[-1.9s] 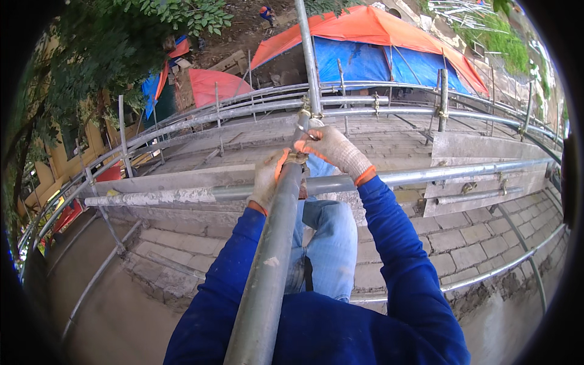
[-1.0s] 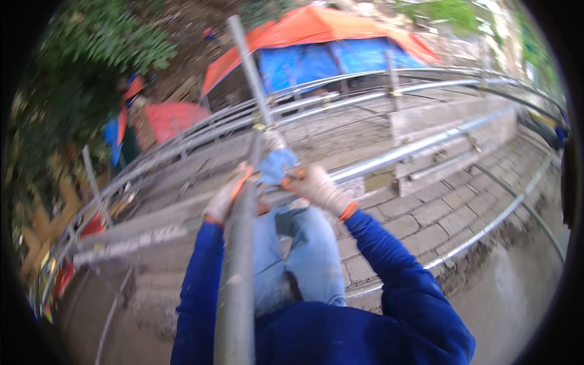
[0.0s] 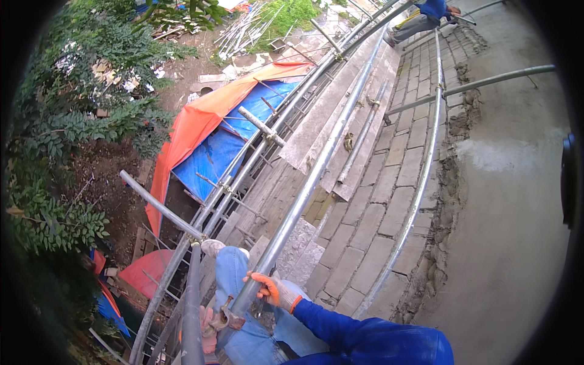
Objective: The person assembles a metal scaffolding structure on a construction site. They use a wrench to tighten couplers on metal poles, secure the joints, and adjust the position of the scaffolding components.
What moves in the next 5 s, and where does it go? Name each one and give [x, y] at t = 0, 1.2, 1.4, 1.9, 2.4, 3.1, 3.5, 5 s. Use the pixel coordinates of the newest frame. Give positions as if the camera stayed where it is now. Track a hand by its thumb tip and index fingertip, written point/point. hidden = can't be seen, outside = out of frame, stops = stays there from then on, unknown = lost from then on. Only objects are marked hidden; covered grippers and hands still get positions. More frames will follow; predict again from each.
long galvanized scaffold pipe: [308, 190] [365, 220] [358, 230] [349, 256] [370, 247] [320, 343] [345, 311] [388, 238]
slim metal wrench: hidden hidden [315, 331] [341, 279] hidden hidden hidden hidden
rusty swivel coupler: [228, 319] [287, 356] [293, 360] outside outside outside outside hidden
left hand: [187, 323]/[201, 312] [288, 355]/[287, 346] [294, 356]/[284, 347] outside outside outside outside/[304, 363] outside/[303, 363]
right hand: [255, 276]/[248, 276] [312, 301]/[297, 300] [322, 294]/[302, 298] [352, 249]/[340, 252] [363, 216]/[349, 220] [326, 297]/[315, 300] [320, 333]/[307, 335] [310, 334]/[301, 334]

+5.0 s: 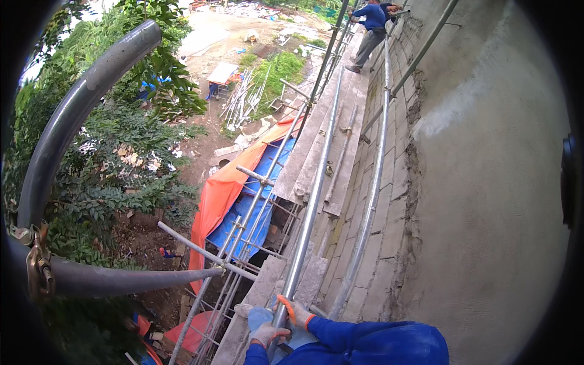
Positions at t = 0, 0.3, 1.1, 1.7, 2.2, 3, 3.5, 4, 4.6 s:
long galvanized scaffold pipe: [312, 208] [304, 212] [296, 236] [281, 254] [284, 257] [263, 358] [268, 344] [297, 307] [268, 344]
slim metal wrench: hidden hidden hidden hidden hidden hidden hidden [294, 336] outside
left hand: [284, 333]/[281, 329] [275, 345]/[272, 343] outside outside outside outside outside outside outside
right hand: [277, 296]/[275, 301] [289, 263]/[282, 268] [260, 314]/[262, 316] [257, 298]/[258, 301] [271, 262]/[279, 267] [297, 263]/[294, 252] [295, 267]/[289, 268] [281, 308]/[285, 310] [252, 345]/[261, 341]

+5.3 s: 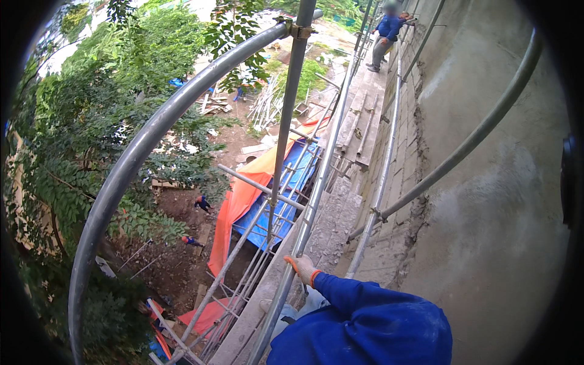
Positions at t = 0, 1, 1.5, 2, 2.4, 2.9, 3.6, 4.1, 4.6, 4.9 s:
long galvanized scaffold pipe: [311, 212] [313, 155] [314, 154] [308, 168] [310, 165] [322, 140] [332, 114] [339, 95] [341, 82] [344, 75]
slim metal wrench: [304, 287] [284, 269] [301, 218] [334, 213] [413, 243] hidden hidden hidden hidden hidden
left hand: [258, 356]/[254, 352] [276, 274]/[271, 266] [264, 299]/[253, 288] [281, 263]/[276, 262] [296, 220]/[294, 218] [316, 178]/[313, 177] [327, 145]/[325, 146] [333, 128]/[332, 128] [330, 116]/[330, 116] [336, 104]/[336, 104]
right hand: [285, 260]/[292, 264] [272, 236]/[269, 245] [296, 186]/[293, 194] [325, 181]/[317, 188] [420, 223]/[414, 224] [440, 167]/[435, 169] [444, 176]/[439, 179] [436, 176]/[432, 181] [405, 154]/[408, 160] [405, 144]/[411, 149]

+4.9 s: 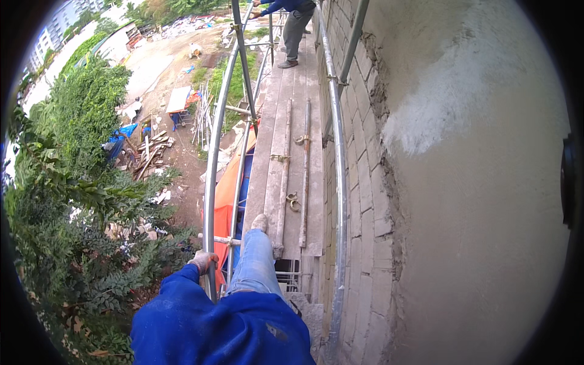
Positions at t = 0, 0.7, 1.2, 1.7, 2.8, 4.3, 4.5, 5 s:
long galvanized scaffold pipe: [212, 169] [218, 127] [214, 86] [224, 64] [237, 29] [241, 23] [234, 27] [234, 10]
slim metal wrench: hidden hidden hidden hidden [308, 51] hidden [244, 31] [234, 20]
left hand: [218, 258]/[217, 258] [212, 212]/[210, 211] [198, 157]/[197, 157] [213, 117]/[211, 119] [229, 56]/[227, 57] [224, 50]/[220, 52] [221, 46]/[216, 47] [195, 38]/[191, 36]
right hand: [351, 349]/[366, 346] [341, 226]/[363, 224] [340, 227]/[348, 231] [342, 202]/[347, 202] [299, 46]/[298, 49] [240, 20]/[242, 23] [230, 28]/[233, 29] [227, 13]/[229, 15]

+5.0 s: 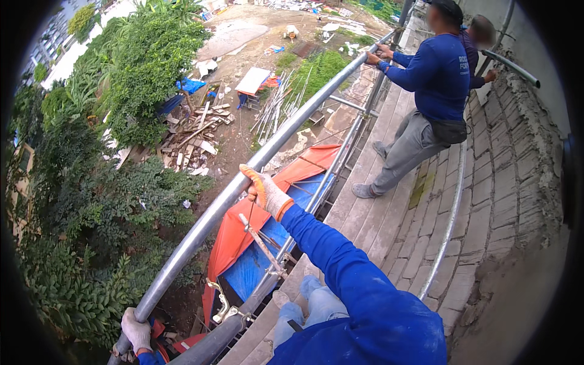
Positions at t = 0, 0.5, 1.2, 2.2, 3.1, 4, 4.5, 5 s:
long galvanized scaffold pipe: [269, 151] [293, 147] [287, 157] [269, 206] [226, 218] [244, 192] [262, 167] [249, 180]
slim metal wrench: [250, 214] [270, 218] [263, 232] hidden [269, 273] hidden hidden hidden
rusty swivel coupler: [119, 354] [119, 354] [119, 354] [119, 354] [119, 354] [184, 295] [184, 287] [198, 263]
left hand: [144, 323]/[136, 316] [170, 332]/[158, 329] [173, 332]/[164, 323] [180, 334]/[161, 325] [161, 331]/[153, 323] [170, 320]/[161, 309] [172, 314]/[162, 303] [178, 293]/[169, 279]
right hand: [243, 167]/[246, 176] [261, 169]/[265, 179] [250, 184]/[254, 195] [297, 154]/[299, 162] [235, 242]/[233, 242] [190, 311]/[194, 306] [201, 318]/[201, 311] [221, 280]/[223, 285]

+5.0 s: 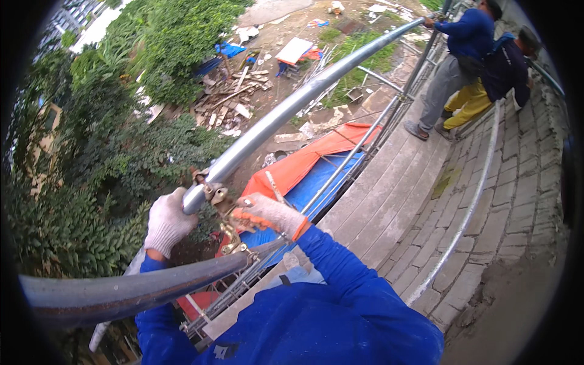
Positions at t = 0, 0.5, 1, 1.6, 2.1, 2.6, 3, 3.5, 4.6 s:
long galvanized scaffold pipe: [278, 117] [285, 165] [291, 154] [303, 150] [330, 121] [309, 143] [273, 181] [269, 188] [272, 202]
slim metal wrench: hidden [311, 248] [312, 239] [335, 220] [354, 205] hidden hidden hidden hidden
rusty swivel coupler: [215, 194] [256, 212] [264, 202] [293, 179] [310, 169] [317, 160] [321, 150] stops
left hand: [189, 218]/[183, 203] [219, 259]/[211, 242] [218, 221]/[227, 234] [217, 244]/[217, 233] [215, 247]/[215, 228] [217, 244]/[218, 227] [216, 237]/[221, 228] [211, 234]/[219, 236] [219, 236]/[225, 239]
right hand: [234, 212]/[235, 218] [277, 226]/[281, 230] [279, 214]/[286, 218] [309, 194]/[310, 199] [323, 180]/[324, 185] [337, 172]/[340, 174] [282, 253]/[281, 249] [250, 260]/[247, 253] [258, 226]/[258, 222]

